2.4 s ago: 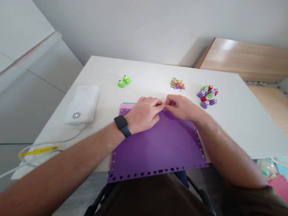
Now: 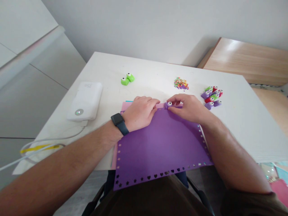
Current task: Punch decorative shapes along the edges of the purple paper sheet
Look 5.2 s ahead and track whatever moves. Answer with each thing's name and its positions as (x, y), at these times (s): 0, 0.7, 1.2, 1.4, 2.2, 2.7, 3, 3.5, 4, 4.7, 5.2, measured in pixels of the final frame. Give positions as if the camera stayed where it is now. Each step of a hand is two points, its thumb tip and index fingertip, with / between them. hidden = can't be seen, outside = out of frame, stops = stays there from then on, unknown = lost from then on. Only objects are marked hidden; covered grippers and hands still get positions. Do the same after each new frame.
small purple craft punch: (168, 105) (169, 104) (168, 106) (168, 106) (168, 107) (165, 107) stops
left hand: (155, 108)/(159, 105) (155, 108)/(159, 104) (154, 107)/(158, 104) (154, 106)/(158, 104) (154, 106)/(158, 103) (154, 107)/(159, 103) (155, 106)/(159, 104) (157, 106)/(160, 104) (156, 106)/(160, 104) (160, 108)/(167, 105) (158, 110)/(166, 107)
right hand: (171, 108)/(167, 104) (172, 107)/(168, 103) (171, 108)/(167, 105) (171, 108)/(167, 105) (170, 108)/(167, 106) (168, 108)/(164, 107) (167, 109)/(163, 107) (167, 109)/(163, 106) (166, 105)/(164, 107) stops

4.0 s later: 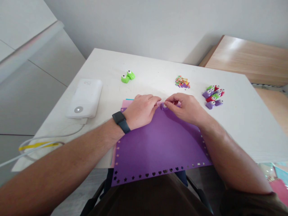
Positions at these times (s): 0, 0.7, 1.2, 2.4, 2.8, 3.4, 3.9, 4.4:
purple paper sheet: (161, 140) (161, 140) (161, 141) (161, 141) (161, 141) (161, 141) (161, 142) (161, 146)
small purple craft punch: (164, 106) (165, 107) (164, 107) (164, 107) (165, 106) (168, 101) (170, 99) (172, 99)
left hand: (156, 105)/(160, 103) (161, 107)/(168, 103) (159, 109)/(167, 105) (158, 111)/(166, 104) (158, 110)/(157, 105) (159, 112)/(157, 108) (158, 111)/(157, 110) (157, 111)/(157, 113)
right hand: (166, 104)/(165, 106) (167, 104)/(166, 106) (166, 104)/(165, 106) (165, 104)/(167, 106) (165, 108)/(162, 105) (169, 103)/(165, 100) (171, 100)/(169, 98) (173, 100)/(171, 97)

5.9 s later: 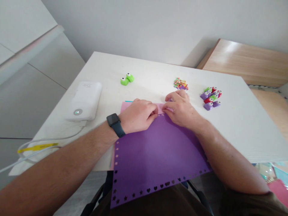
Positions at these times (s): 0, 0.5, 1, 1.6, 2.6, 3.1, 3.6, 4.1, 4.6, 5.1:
right hand: (165, 108)/(163, 111) (165, 107)/(165, 109) (175, 95)/(172, 97) (185, 91)/(181, 89) (173, 99)/(171, 95) (165, 109)/(162, 109) (165, 107)/(164, 109) (184, 87)/(183, 88) (186, 89)/(184, 88) (186, 91)/(183, 89)

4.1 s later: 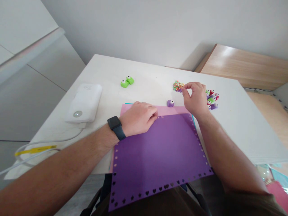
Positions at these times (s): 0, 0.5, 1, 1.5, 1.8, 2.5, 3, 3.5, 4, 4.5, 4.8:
purple paper sheet: (160, 153) (159, 153) (159, 153) (159, 153) (159, 151) (159, 147) stops
small purple craft punch: (171, 103) (171, 103) (171, 103) (171, 103) (171, 103) (166, 106) (164, 108) (165, 106) (164, 109) stops
left hand: (156, 117)/(154, 119) (156, 117)/(154, 119) (156, 116)/(154, 119) (156, 117)/(154, 119) (156, 115)/(155, 117) (154, 112)/(154, 114) stops
right hand: (183, 90)/(182, 91) (185, 92)/(182, 91) (184, 93)/(182, 92) (182, 90)/(182, 92) (171, 105)/(169, 102) (168, 107)/(165, 105) (167, 107)/(163, 106) (167, 107)/(163, 105) (167, 109)/(163, 108) stops

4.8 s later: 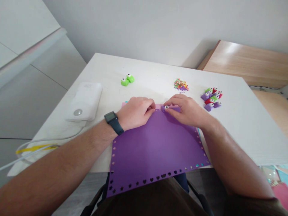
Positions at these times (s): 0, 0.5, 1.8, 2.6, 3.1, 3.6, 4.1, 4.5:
small purple craft punch: (165, 108) (165, 109) (166, 112) (165, 111) (165, 108) (165, 106) (166, 103) (168, 101)
left hand: (153, 109)/(154, 111) (154, 108)/(154, 109) (156, 114)/(168, 109) (156, 113)/(167, 108) (158, 111)/(161, 107) (158, 112)/(159, 109) stops
right hand: (168, 109)/(163, 108) (169, 108)/(165, 106) (170, 113)/(167, 117) (170, 112)/(167, 115) (169, 110)/(164, 107) (168, 107)/(164, 105) (169, 104)/(165, 103) (170, 102)/(167, 99)

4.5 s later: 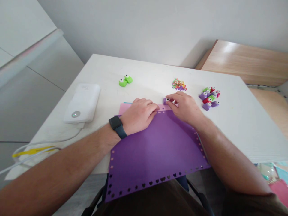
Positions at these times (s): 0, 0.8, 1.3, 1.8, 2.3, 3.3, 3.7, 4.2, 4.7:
tiny purple paper cutout: (163, 109) (163, 108) (163, 108) (170, 109) (172, 105) (172, 105) hidden hidden hidden
right hand: (168, 102)/(166, 99) (166, 107)/(163, 109) (167, 106)/(165, 109) (172, 109)/(167, 111) (175, 104)/(172, 105) stops

